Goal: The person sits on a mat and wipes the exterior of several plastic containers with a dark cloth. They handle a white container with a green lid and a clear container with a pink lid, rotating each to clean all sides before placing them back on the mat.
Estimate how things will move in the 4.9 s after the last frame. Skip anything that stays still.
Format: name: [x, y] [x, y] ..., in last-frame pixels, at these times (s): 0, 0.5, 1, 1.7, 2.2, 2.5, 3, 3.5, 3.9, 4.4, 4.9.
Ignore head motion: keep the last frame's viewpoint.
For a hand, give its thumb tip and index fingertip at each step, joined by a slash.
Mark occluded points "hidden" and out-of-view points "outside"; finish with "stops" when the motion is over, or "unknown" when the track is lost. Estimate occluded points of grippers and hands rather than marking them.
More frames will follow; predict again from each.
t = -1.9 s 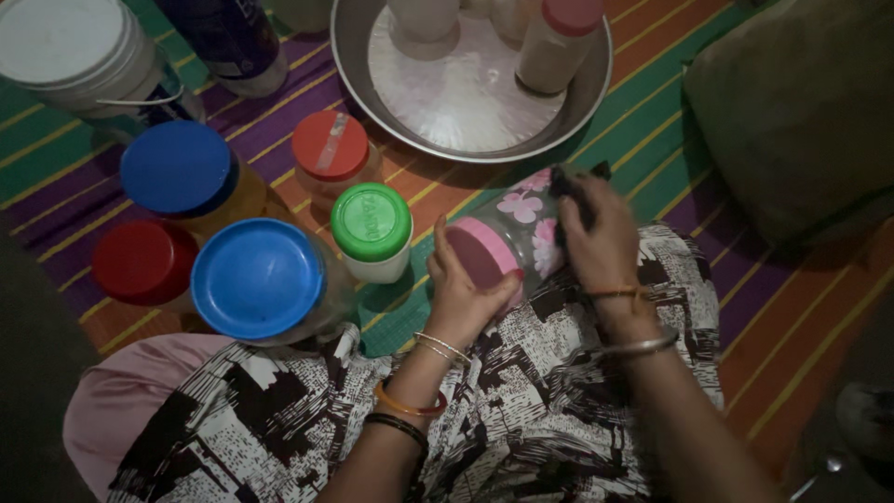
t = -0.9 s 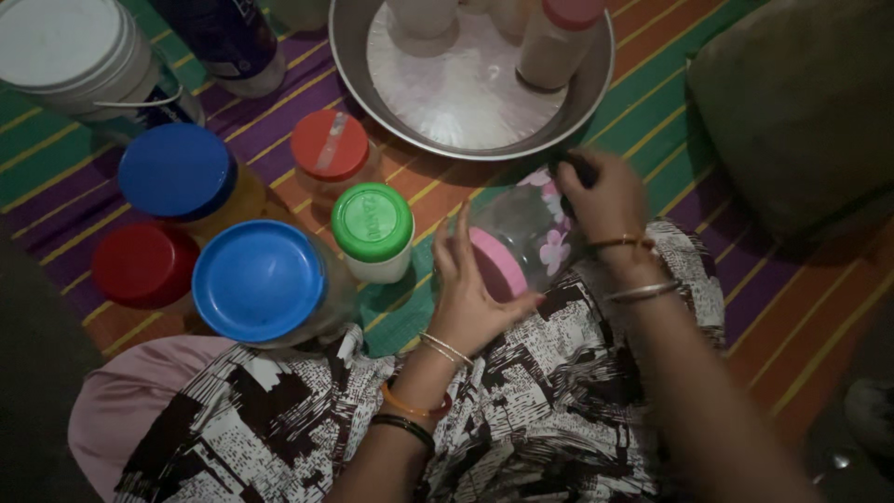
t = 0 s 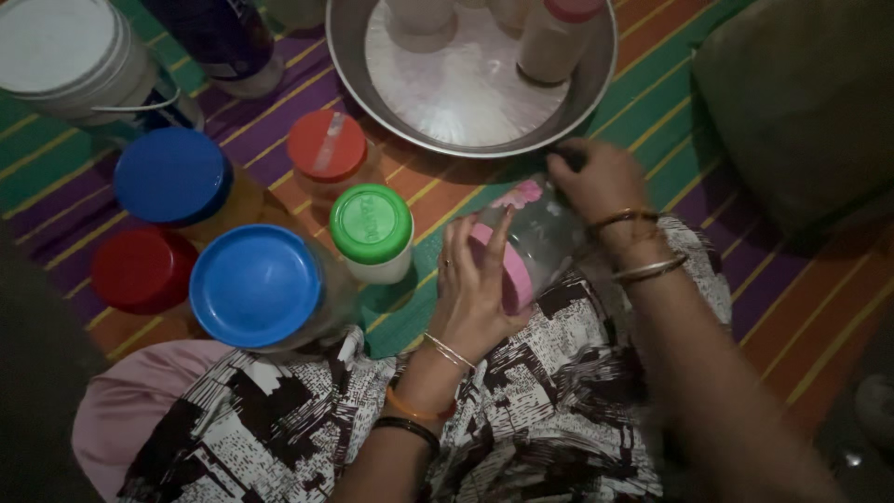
dark cloth: [571, 161] [587, 170] [528, 216] [584, 155] [525, 232] [484, 193] [525, 254] [481, 189] [540, 265] [477, 175] [532, 256]
left hand: [531, 305]/[501, 206] [517, 261]/[432, 215] [519, 283]/[437, 210] [533, 310]/[484, 200] [528, 307]/[460, 197] [528, 311]/[463, 207] [537, 293]/[454, 192] [528, 307]/[461, 203] [532, 301]/[459, 190] [530, 305]/[465, 195] [531, 303]/[455, 190]
right hand: [547, 159]/[556, 144] [569, 165]/[579, 150] [512, 225]/[506, 203] [562, 150]/[572, 144] [509, 244]/[504, 215] [469, 198]/[475, 185] [513, 273]/[512, 221] [474, 196]/[477, 177] [534, 284]/[523, 235] [474, 190]/[476, 167] [526, 287]/[517, 246]

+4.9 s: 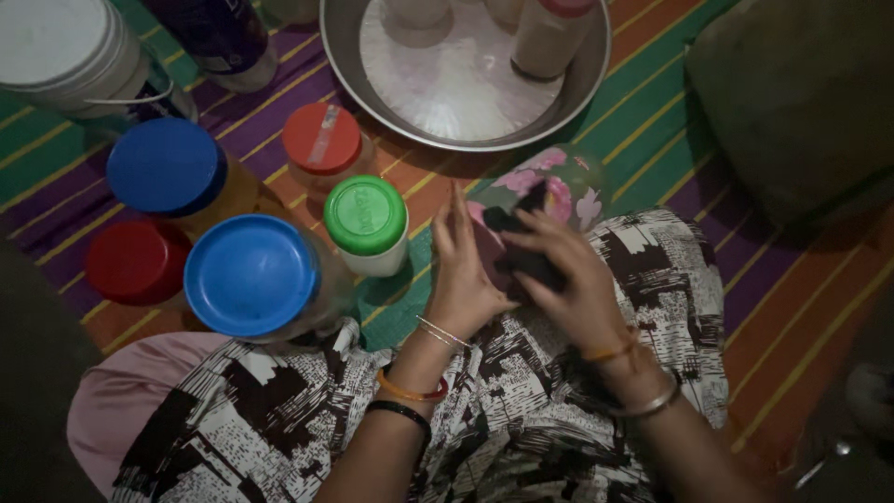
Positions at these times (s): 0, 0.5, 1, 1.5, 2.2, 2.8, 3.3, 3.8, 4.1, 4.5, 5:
clear floral jar with pink lid: [535, 217] [529, 226] [518, 229] [528, 218] [521, 217] [537, 217] [530, 211] [537, 216] [532, 208] [530, 207] [534, 213]
dark cloth: [525, 246] [573, 159] [576, 160] [493, 227] [587, 162] [471, 192] [507, 243] [474, 189] [498, 213] [500, 219] [485, 199]
left hand: [525, 293]/[449, 180] [523, 298]/[498, 193] [517, 260]/[421, 203] [515, 289]/[449, 195] [528, 290]/[431, 192] [528, 266]/[449, 205] [500, 271]/[435, 200] [528, 271]/[455, 203] [492, 264]/[449, 190] [484, 260]/[440, 192] [514, 268]/[460, 199]
right hand: [519, 277]/[511, 235] [557, 160]/[568, 140] [561, 160]/[570, 139] [483, 244]/[478, 217] [571, 164]/[571, 142] [459, 207]/[457, 181] [489, 264]/[505, 220] [467, 203]/[473, 170] [486, 234]/[504, 194] [492, 244]/[509, 197] [479, 223]/[493, 173]

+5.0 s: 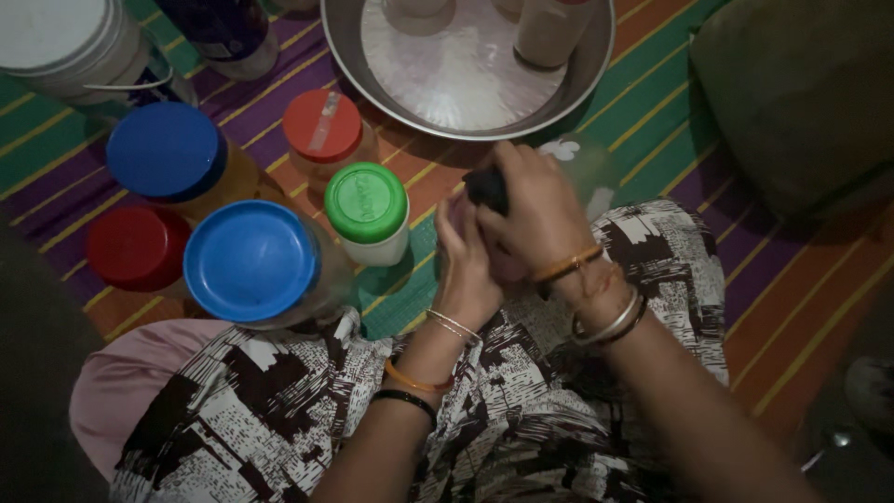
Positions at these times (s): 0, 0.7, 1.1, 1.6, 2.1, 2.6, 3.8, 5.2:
dark cloth: [487, 190] [499, 219] [484, 185] [524, 220] [502, 195] [532, 213] [540, 210] [497, 183]
left hand: [515, 260]/[462, 190] [492, 258]/[449, 192] [536, 261]/[458, 194] [497, 253]/[463, 179] [518, 260]/[468, 188] [516, 258]/[462, 181] [526, 263]/[472, 179] [534, 288]/[478, 188]
right hand: [481, 214]/[496, 164] [482, 234]/[504, 196] [485, 210]/[487, 166] [510, 247]/[531, 202] [494, 212]/[515, 175] [515, 227]/[548, 189] [527, 230]/[554, 189] [492, 203]/[507, 145]

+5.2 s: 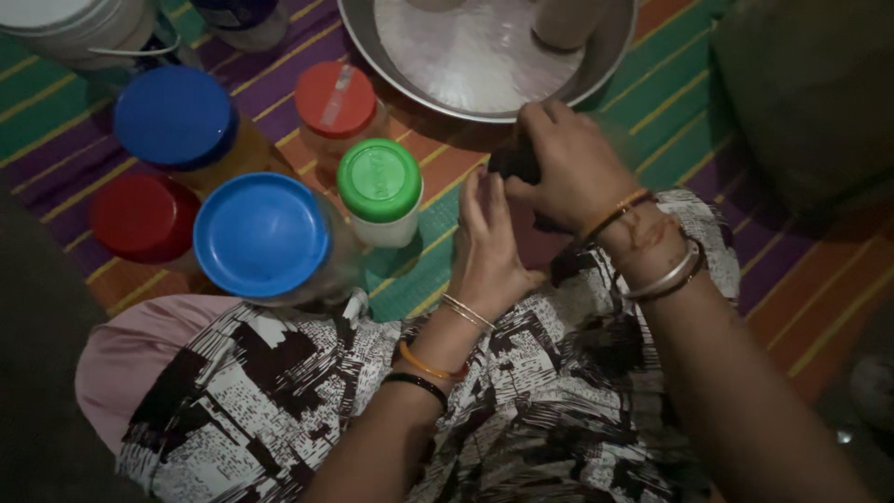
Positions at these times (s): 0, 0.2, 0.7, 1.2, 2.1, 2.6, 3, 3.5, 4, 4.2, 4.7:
clear floral jar with pink lid: [556, 189] [556, 188] [548, 191] [548, 195] [547, 193] [545, 189] [545, 192] [539, 200] [535, 192] stops
dark cloth: [514, 163] [531, 160] [544, 166] [515, 172] [515, 177] [536, 193] [532, 188] [578, 106] [532, 166] [537, 180] [602, 117]
left hand: [545, 273]/[494, 168] [552, 267]/[497, 163] [542, 266]/[474, 159] [527, 275]/[485, 176] [520, 262]/[478, 167] [521, 255]/[477, 167] [516, 266]/[465, 165] [524, 277]/[473, 161] [534, 268]/[455, 168] stops
right hand: [507, 184]/[526, 123] [524, 182]/[545, 134] [533, 186]/[558, 144] [516, 195]/[527, 140] [513, 193]/[536, 146] [524, 223]/[550, 170] [523, 195]/[548, 164] [561, 116]/[576, 95] [516, 164]/[532, 147] [524, 182]/[538, 158] [590, 106]/[610, 109]

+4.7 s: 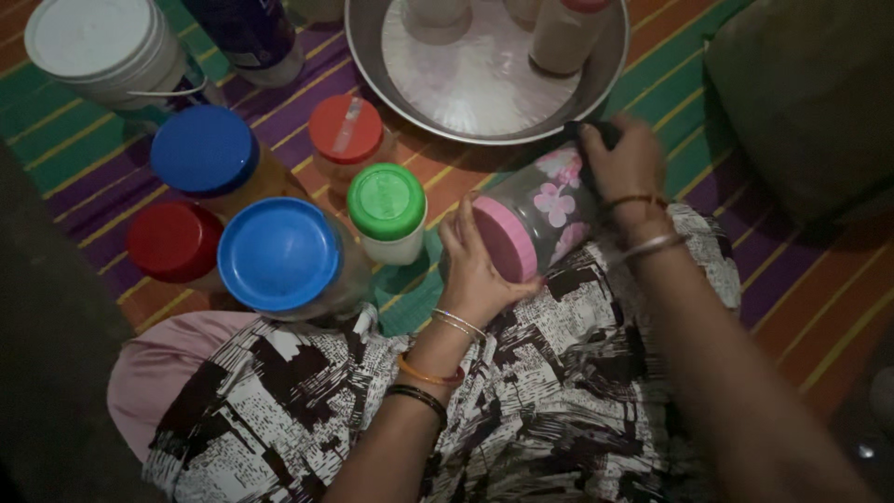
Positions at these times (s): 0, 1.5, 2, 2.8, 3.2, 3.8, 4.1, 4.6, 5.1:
dark cloth: [596, 140] [594, 151] [530, 201] [604, 150] [520, 206] [585, 161] [530, 208] [597, 138] [572, 168]
left hand: [540, 282]/[462, 190] [533, 270]/[458, 189] [527, 293]/[490, 189] [542, 263]/[447, 197] [536, 278]/[450, 199] [536, 294]/[475, 198] [534, 292]/[480, 197] [541, 291]/[507, 192] [538, 266]/[451, 205]
right hand: [584, 129]/[603, 131] [587, 142]/[582, 129] [521, 213]/[519, 187] [590, 143]/[596, 137] [515, 223]/[513, 201] [571, 154]/[572, 148] [518, 223]/[516, 205] [577, 138]/[585, 131] [558, 176]/[554, 166]

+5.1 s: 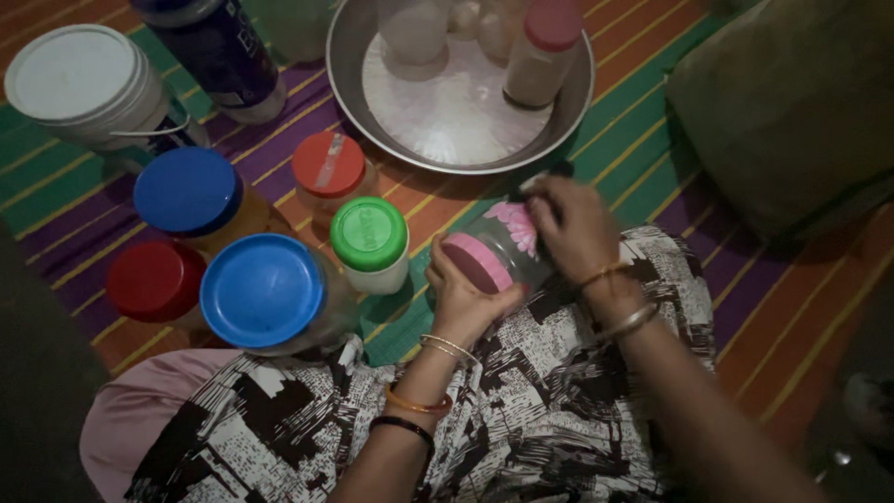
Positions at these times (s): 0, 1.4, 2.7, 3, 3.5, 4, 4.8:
clear floral jar with pink lid: [506, 246] [515, 253] [520, 244] [514, 238] [511, 241] [517, 232] [532, 232]
dark cloth: [546, 194] [538, 184] [559, 164] [557, 165] [556, 184] [526, 208] [510, 237]
left hand: [519, 289]/[433, 233] [520, 305]/[460, 225] [524, 311]/[491, 222] [536, 297]/[449, 209] [523, 288]/[437, 224] [521, 291]/[442, 223] [517, 298]/[466, 219]
right hand: [532, 202]/[529, 193] [517, 182]/[528, 166] [540, 169]/[553, 154] [539, 170]/[550, 159] [538, 181]/[546, 172] [513, 214]/[519, 199] [494, 238]/[499, 222]

